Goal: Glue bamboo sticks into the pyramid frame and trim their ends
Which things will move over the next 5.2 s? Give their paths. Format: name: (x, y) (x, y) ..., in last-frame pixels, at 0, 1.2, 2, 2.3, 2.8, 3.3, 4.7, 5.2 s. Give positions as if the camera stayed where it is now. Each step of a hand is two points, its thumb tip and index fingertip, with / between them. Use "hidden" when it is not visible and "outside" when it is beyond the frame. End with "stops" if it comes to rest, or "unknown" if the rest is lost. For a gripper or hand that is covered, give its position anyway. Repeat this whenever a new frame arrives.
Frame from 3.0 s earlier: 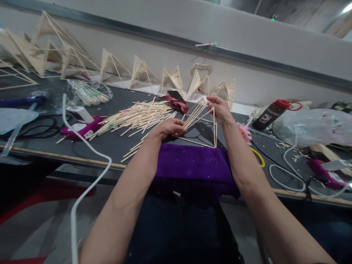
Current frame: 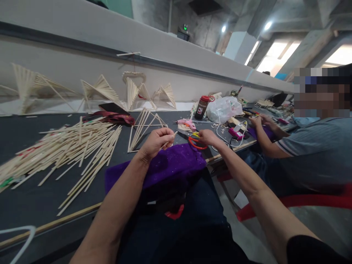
scissors with red and yellow handles: (192, 139) (193, 154) (200, 150) (194, 150) (189, 147) (171, 134) (168, 135) (170, 137)
thin bamboo stick: (173, 135) (172, 137) (169, 133) (173, 134) (169, 132) (155, 129) (154, 127) (157, 130)
left hand: (174, 139)/(172, 138) (174, 139)/(171, 140) (172, 135)/(169, 135) (173, 137)/(172, 137) (171, 135)/(169, 135) (159, 128)/(158, 128) (159, 127)/(157, 128) (160, 130)/(160, 130)
right hand: (197, 141)/(199, 141) (198, 163)/(197, 148) (198, 162)/(201, 141) (194, 164)/(191, 143) (190, 160)/(188, 141) (173, 146)/(169, 127) (171, 145)/(164, 126) (173, 141)/(164, 130)

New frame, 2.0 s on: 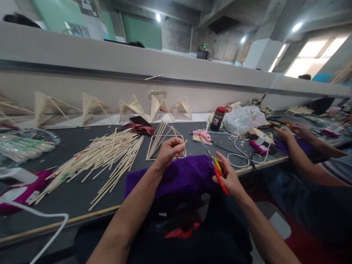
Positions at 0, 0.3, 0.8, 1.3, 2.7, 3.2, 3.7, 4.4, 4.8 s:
scissors with red and yellow handles: (215, 164) (208, 163) (204, 159) (186, 144) (184, 145) (185, 147) stops
thin bamboo stick: (184, 144) (187, 145) (184, 143) (172, 139) (170, 137) (173, 140) (172, 140) (178, 143) (179, 142)
left hand: (186, 146)/(183, 146) (187, 148)/(186, 148) (185, 146)/(184, 146) (175, 139)/(174, 139) (175, 138)/(173, 139) (176, 141)/(175, 141) (175, 141)/(173, 141) (180, 145)/(180, 143) (179, 144)/(181, 142)
right hand: (212, 177)/(216, 154) (208, 178)/(206, 155) (204, 173)/(203, 152) (187, 156)/(184, 137) (185, 155)/(179, 137) (188, 152)/(180, 141) (190, 152)/(182, 141) (190, 148)/(184, 138) (190, 151)/(184, 138)

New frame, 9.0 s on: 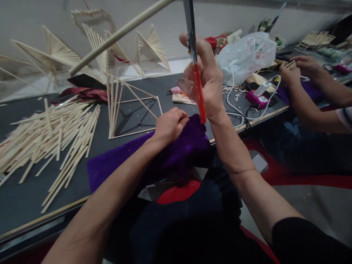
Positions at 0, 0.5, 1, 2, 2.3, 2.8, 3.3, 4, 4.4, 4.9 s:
scissors with red and yellow handles: hidden hidden (172, 72) (131, 114) (135, 115) (139, 116) stops
thin bamboo stick: hidden hidden (124, 72) (99, 106) (102, 113) (103, 109) (104, 111) (108, 113) (110, 111) (111, 113)
left hand: (186, 119)/(187, 119) (186, 152)/(184, 141) (160, 132)/(164, 136) (105, 109)/(106, 107) (112, 114)/(115, 111) (112, 112)/(118, 116) (114, 112)/(116, 112) (117, 113)/(122, 122) (118, 113)/(123, 120) (118, 114)/(122, 117)

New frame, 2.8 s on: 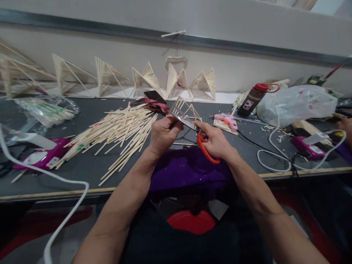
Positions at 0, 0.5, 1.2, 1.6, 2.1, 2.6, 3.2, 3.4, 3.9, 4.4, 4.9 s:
scissors with red and yellow handles: (195, 130) (198, 128) (199, 130) (199, 129) (201, 128) (202, 127) stops
right hand: (197, 140)/(191, 124) (194, 140)/(192, 122) (194, 142)/(190, 124) (197, 139)/(191, 124) (191, 144)/(191, 121) unknown

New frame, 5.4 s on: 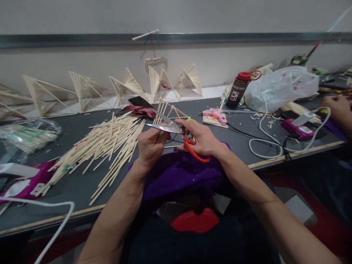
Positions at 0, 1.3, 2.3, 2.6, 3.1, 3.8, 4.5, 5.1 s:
scissors with red and yellow handles: (182, 131) (178, 131) (222, 143) (214, 139) stops
thin bamboo stick: (163, 130) (160, 128) (174, 127) (181, 131) (181, 137) (185, 141) (194, 127) (178, 109)
left hand: (168, 129)/(170, 135) (166, 129)/(169, 131) (172, 129)/(174, 130) (179, 134)/(181, 138) (181, 141)/(181, 149) (183, 137)/(183, 141) (180, 137)/(184, 127) (170, 128)/(173, 125)
right hand: (178, 150)/(176, 122) (180, 148)/(177, 125) (221, 151)/(223, 135) (211, 136)/(211, 130) (181, 134)/(192, 146) (190, 147)/(189, 149) (212, 122)/(209, 124) (192, 80)/(193, 87)

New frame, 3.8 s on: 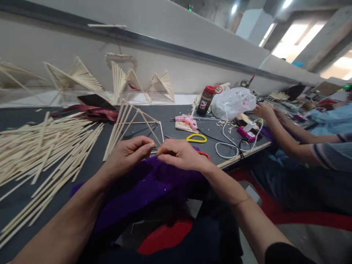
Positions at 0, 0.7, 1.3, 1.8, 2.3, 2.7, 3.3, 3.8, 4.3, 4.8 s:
thin bamboo stick: (156, 150) (165, 136) (147, 117) (133, 117) (124, 130) (122, 131) (122, 133) (124, 132) (123, 130) (126, 130)
left hand: (153, 147)/(153, 151) (150, 147)/(154, 136) (137, 137)/(141, 134) (109, 130)/(110, 127) (114, 144)/(117, 144) (110, 154)/(116, 146) (113, 155)/(120, 148) (116, 154)/(119, 148) stops
right hand: (160, 157)/(159, 159) (184, 130)/(181, 132) (163, 89)/(163, 96) (152, 85)/(156, 89) (139, 100)/(143, 101) (139, 105)/(143, 105) (132, 111)/(136, 111) (133, 112)/(137, 112) (132, 110)/(135, 111) (137, 110)/(141, 112)

